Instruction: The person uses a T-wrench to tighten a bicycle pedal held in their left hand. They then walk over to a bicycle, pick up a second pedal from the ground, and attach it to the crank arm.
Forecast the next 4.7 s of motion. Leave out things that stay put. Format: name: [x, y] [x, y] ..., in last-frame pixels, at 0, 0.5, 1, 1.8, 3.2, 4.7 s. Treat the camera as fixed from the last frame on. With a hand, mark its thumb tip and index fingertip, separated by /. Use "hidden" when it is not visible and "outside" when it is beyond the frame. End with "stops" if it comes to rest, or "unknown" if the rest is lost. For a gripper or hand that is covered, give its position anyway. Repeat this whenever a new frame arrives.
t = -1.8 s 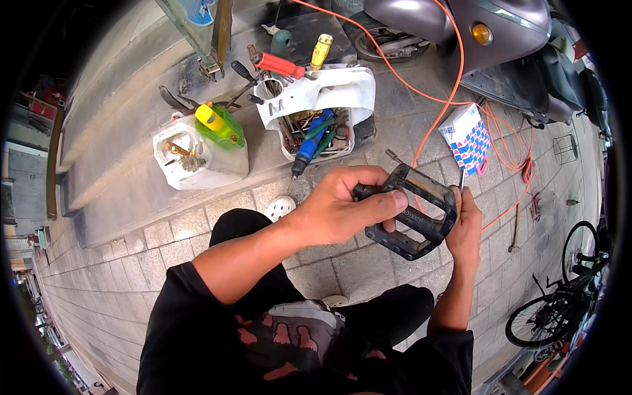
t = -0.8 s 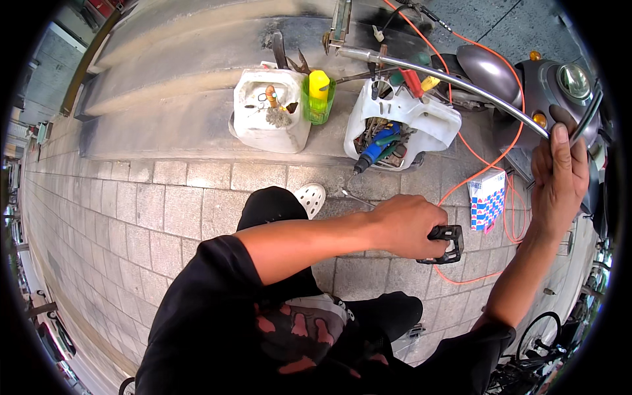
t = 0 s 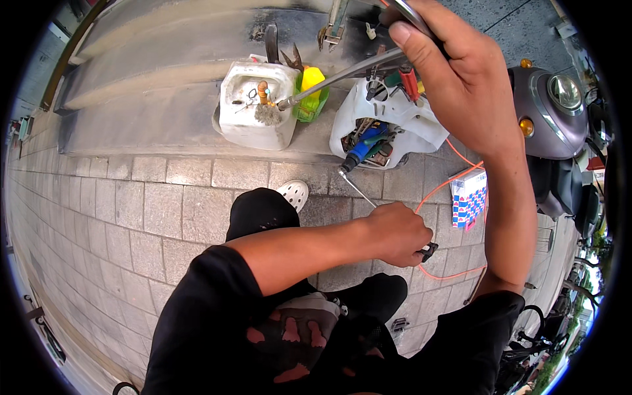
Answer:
black bicycle pedal: [428, 252] [433, 247] [455, 211] [391, 218] [530, 239] [553, 270]
long steel T-wrench: [348, 72] [289, 112] [289, 112] [289, 112] hidden hidden
silver combination wrench: [358, 189] [358, 189] [385, 225] [408, 258] outside [501, 378]
left hand: [412, 255]/[407, 240] [422, 254]/[414, 240] [450, 196]/[445, 201] [397, 201]/[393, 207] [540, 227]/[531, 230] [557, 264]/[554, 268]
right hand: [395, 34]/[386, 14] [422, 107]/[415, 90] [383, 227]/[377, 226] [389, 263]/[378, 267] outside [490, 384]/[484, 385]

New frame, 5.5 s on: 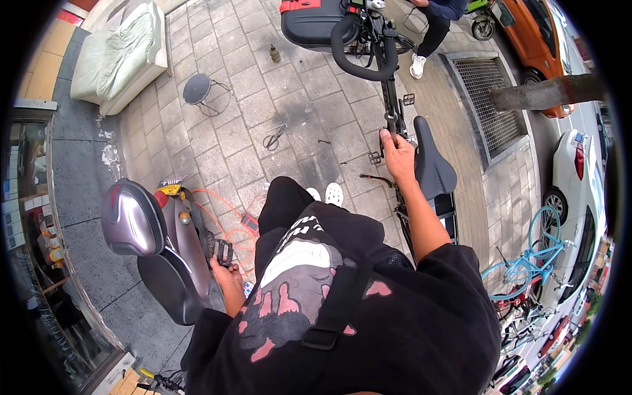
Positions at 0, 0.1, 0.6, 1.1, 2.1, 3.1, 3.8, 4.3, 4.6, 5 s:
black bicycle pedal: [223, 253] [211, 227] [245, 55] outside [402, 94] [322, 59] [254, 21] [243, 39] [267, 45] [302, 25]
silver combination wrench: [387, 126] [397, 113] [450, 135] [470, 206] [470, 187] [468, 172] [443, 128] [420, 119] [386, 133] [333, 158]
black electric bicycle with front case: [400, 138] [400, 138] [400, 138] [400, 138] [389, 123] [384, 107] [359, 80] [346, 76] [346, 69] [368, 81]
left hand: [213, 256]/[218, 257] [202, 228]/[206, 229] [232, 49]/[240, 53] outside [402, 89]/[389, 85] [321, 54]/[318, 45] [247, 18]/[252, 11] [239, 37]/[240, 30] [265, 42]/[263, 36] [307, 28]/[305, 28]
right hand: [383, 135]/[383, 146] [389, 118]/[386, 128] [441, 134]/[431, 147] [465, 199]/[456, 211] [466, 186]/[459, 195] [469, 169]/[465, 176] [441, 123]/[438, 134] [417, 116]/[414, 124] [418, 115]/[415, 123] [328, 160]/[326, 167]

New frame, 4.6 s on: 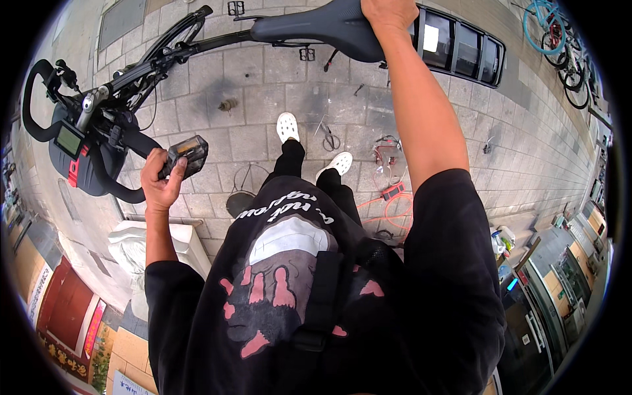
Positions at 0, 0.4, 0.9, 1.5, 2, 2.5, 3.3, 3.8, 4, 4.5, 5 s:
black bicycle pedal: [187, 157] [165, 99] [311, 122] [311, 108] [327, 90] [346, 84] [251, 83] [245, 114] [245, 105] [238, 94] [241, 92]
silver combination wrench: [384, 27] [377, 107] [303, 172] hidden hidden [316, 110] [322, 132] [324, 139] [324, 142] [317, 138] [310, 134]
black electric bicycle with front case: [242, 38] [268, 39] stops
round stool with wire legs: [244, 195] [244, 195] [244, 195] [247, 193] [266, 174] hidden hidden hidden hidden hidden hidden
small dark pedal end cap: hidden hidden hidden hidden hidden hidden hidden [244, 75] [244, 75] [244, 75] [257, 73]
left hand: [182, 160]/[172, 162] [170, 92]/[169, 94] [308, 114]/[298, 121] [312, 100]/[307, 103] [325, 83]/[320, 87] [346, 74]/[343, 78] [233, 75]/[242, 78] [242, 109]/[243, 104] [248, 93]/[249, 94] [241, 79]/[237, 76] [248, 76]/[243, 76]
right hand: outside [379, 114]/[383, 120] [305, 180]/[304, 183] [250, 200]/[249, 200] [260, 184]/[261, 184] [317, 120]/[320, 121] [327, 141]/[330, 138] [329, 144]/[330, 143] [325, 145]/[327, 146] [315, 152]/[318, 154] [315, 142]/[317, 143]

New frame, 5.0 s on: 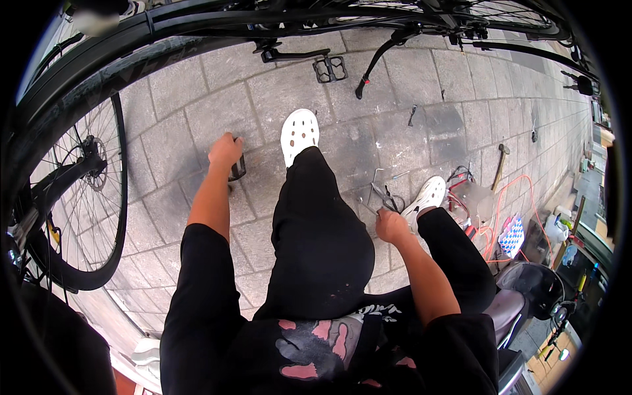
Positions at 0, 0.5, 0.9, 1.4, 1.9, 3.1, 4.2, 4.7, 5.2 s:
black bicycle pedal: [237, 167] [344, 159] [495, 271] [501, 166] [526, 191] [512, 186] [534, 168] [537, 173] [518, 151]
silver combination wrench: [369, 208] [370, 179] stops
small dark pedal end cap: [260, 130] [377, 105] [559, 251] [552, 249] [547, 248] hidden hidden hidden hidden
left hand: [240, 139]/[233, 140] [355, 113]/[348, 97] [557, 229]/[522, 212] [526, 98]/[521, 141] [533, 104]/[520, 144] [525, 102]/[511, 134] [531, 115]/[519, 122] [531, 150]/[515, 142] [527, 123]/[496, 134]
right hand: [380, 219]/[382, 218] [464, 164]/[458, 144] [554, 251]/[555, 228] [546, 237]/[543, 218] [537, 235]/[538, 214] [524, 235]/[514, 188] [551, 187]/[545, 169] [548, 193]/[545, 169] [525, 176]/[515, 157]

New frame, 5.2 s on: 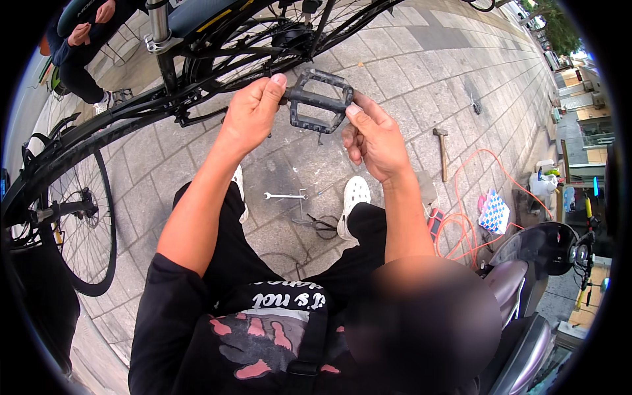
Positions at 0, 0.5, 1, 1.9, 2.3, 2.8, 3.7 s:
black bicycle pedal: [320, 101] [320, 100] [320, 108] [322, 102] [324, 103] [324, 109] [320, 118]
left hand: [281, 77]/[282, 101] [280, 77]/[282, 101] [284, 80]/[279, 105] [285, 81]/[279, 106] [286, 82]/[279, 107] [289, 86]/[287, 112] [287, 89]/[283, 116]
right hand: [354, 117]/[344, 109] [363, 105]/[351, 108] [353, 116]/[342, 117] [357, 109]/[345, 115] [354, 108]/[344, 120] [346, 117]/[343, 127] [340, 133]/[338, 118]

